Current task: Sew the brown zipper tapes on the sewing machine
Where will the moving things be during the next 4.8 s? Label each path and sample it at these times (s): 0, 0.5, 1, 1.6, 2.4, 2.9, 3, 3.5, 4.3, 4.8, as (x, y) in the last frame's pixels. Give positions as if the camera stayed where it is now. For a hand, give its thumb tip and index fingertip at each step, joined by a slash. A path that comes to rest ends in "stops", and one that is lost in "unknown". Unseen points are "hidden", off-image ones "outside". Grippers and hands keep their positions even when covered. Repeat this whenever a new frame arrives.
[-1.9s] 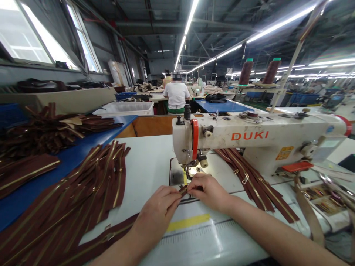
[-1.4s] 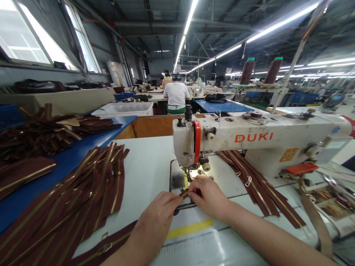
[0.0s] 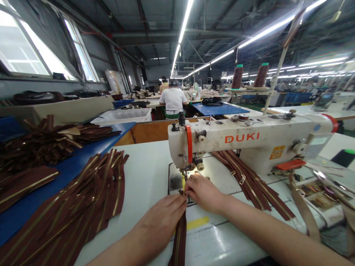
brown zipper tape with gold teeth: (180, 241) (183, 240) (186, 242) (184, 242) (184, 242) (184, 245) (184, 245) (188, 237) (189, 228) (189, 228)
left hand: (171, 216)/(188, 205) (174, 212)/(188, 201) (178, 207)/(189, 198) (174, 215)/(189, 204) (173, 217)/(189, 206) (173, 216)/(188, 205) (173, 216)/(188, 206) (180, 207)/(190, 198) (181, 204)/(191, 197) (182, 203)/(193, 194)
right hand: (187, 190)/(188, 194) (194, 187)/(189, 189) (200, 206)/(195, 211) (196, 193)/(190, 194) (221, 227)/(215, 224) outside/(206, 257) outside/(190, 234) (198, 206)/(191, 204) (194, 201)/(191, 205) (192, 205)/(192, 206)

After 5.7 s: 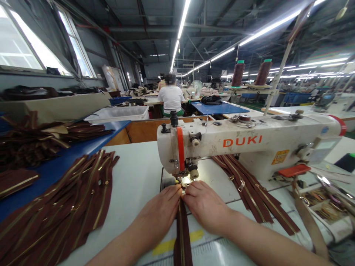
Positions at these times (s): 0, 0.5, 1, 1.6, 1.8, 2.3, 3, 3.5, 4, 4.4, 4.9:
brown zipper tape with gold teeth: (183, 232) (182, 236) (182, 238) (183, 243) (185, 246) (187, 248) (186, 241) (186, 250) (187, 263) stops
left hand: (175, 201)/(185, 193) (174, 203)/(185, 197) (175, 202)/(184, 199) (174, 210)/(183, 199) outside/(194, 258) outside/(200, 258) outside/(201, 255) outside/(202, 263) (179, 236)/(190, 230) stops
right hand: (184, 203)/(184, 204) (185, 203)/(184, 203) (185, 203)/(183, 203) (189, 208)/(186, 211) (196, 239)/(190, 249) (195, 239)/(188, 247) (194, 242)/(186, 244) (192, 249)/(187, 242) (198, 243)/(191, 239) (195, 246)/(193, 245) (196, 244)/(191, 237)

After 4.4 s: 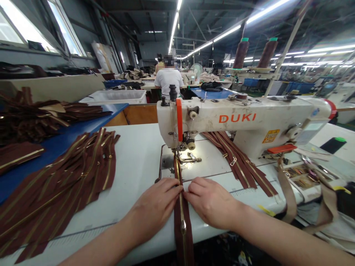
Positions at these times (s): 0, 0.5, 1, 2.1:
brown zipper tape with gold teeth: (182, 213) (182, 214) (182, 211) (178, 190)
left hand: (175, 195)/(185, 193) (176, 196)/(186, 191) (174, 197)/(185, 191) (173, 176)/(180, 168)
right hand: (189, 202)/(187, 203) (190, 201)/(186, 197) (189, 200)/(185, 198) (184, 172)/(183, 173)

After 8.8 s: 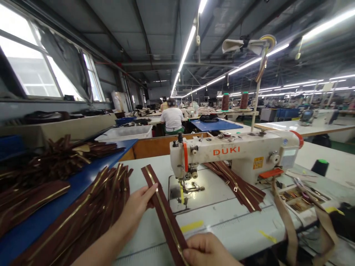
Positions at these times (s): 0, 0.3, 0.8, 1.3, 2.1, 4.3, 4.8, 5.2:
brown zipper tape with gold teeth: (165, 213) (175, 208) (179, 205) (180, 201) (181, 202) (185, 201) stops
left hand: (161, 185)/(160, 194) (170, 175)/(169, 177) (178, 206)/(182, 196) (180, 198)/(183, 189) (179, 200)/(184, 192) (185, 203)/(186, 195) stops

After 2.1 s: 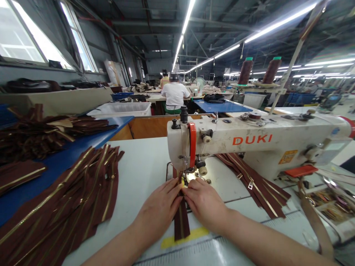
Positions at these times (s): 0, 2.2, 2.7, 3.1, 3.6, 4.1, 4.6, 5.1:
brown zipper tape with gold teeth: (181, 198) (186, 197) (187, 195) (187, 194) (186, 194) (185, 191) stops
left hand: (178, 196)/(185, 185) (186, 200)/(188, 189) (187, 200)/(189, 187) (187, 202)/(188, 187) stops

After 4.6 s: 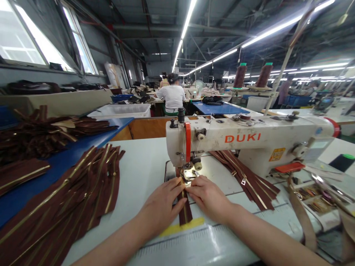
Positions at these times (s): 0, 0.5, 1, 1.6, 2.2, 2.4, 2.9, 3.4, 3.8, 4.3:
brown zipper tape with gold teeth: (183, 188) (183, 187) (182, 190) (183, 190) (184, 190) (184, 191) (183, 191) (183, 190) (182, 187) (181, 177)
left hand: (183, 198)/(185, 186) (182, 199)/(184, 186) (185, 235)/(193, 221) (186, 236)/(195, 223) (185, 233)/(194, 221) (186, 234)/(196, 224) (185, 235)/(197, 222) (185, 235)/(194, 222) (185, 226)/(192, 214) (185, 204)/(189, 195)
right hand: (189, 193)/(185, 195) (189, 194)/(187, 195) (197, 224)/(193, 228) (196, 226)/(192, 231) (201, 232)/(192, 226) (202, 224)/(192, 227) (188, 196)/(187, 196) (188, 202)/(189, 203) (188, 196)/(189, 198) (186, 188)/(188, 190)

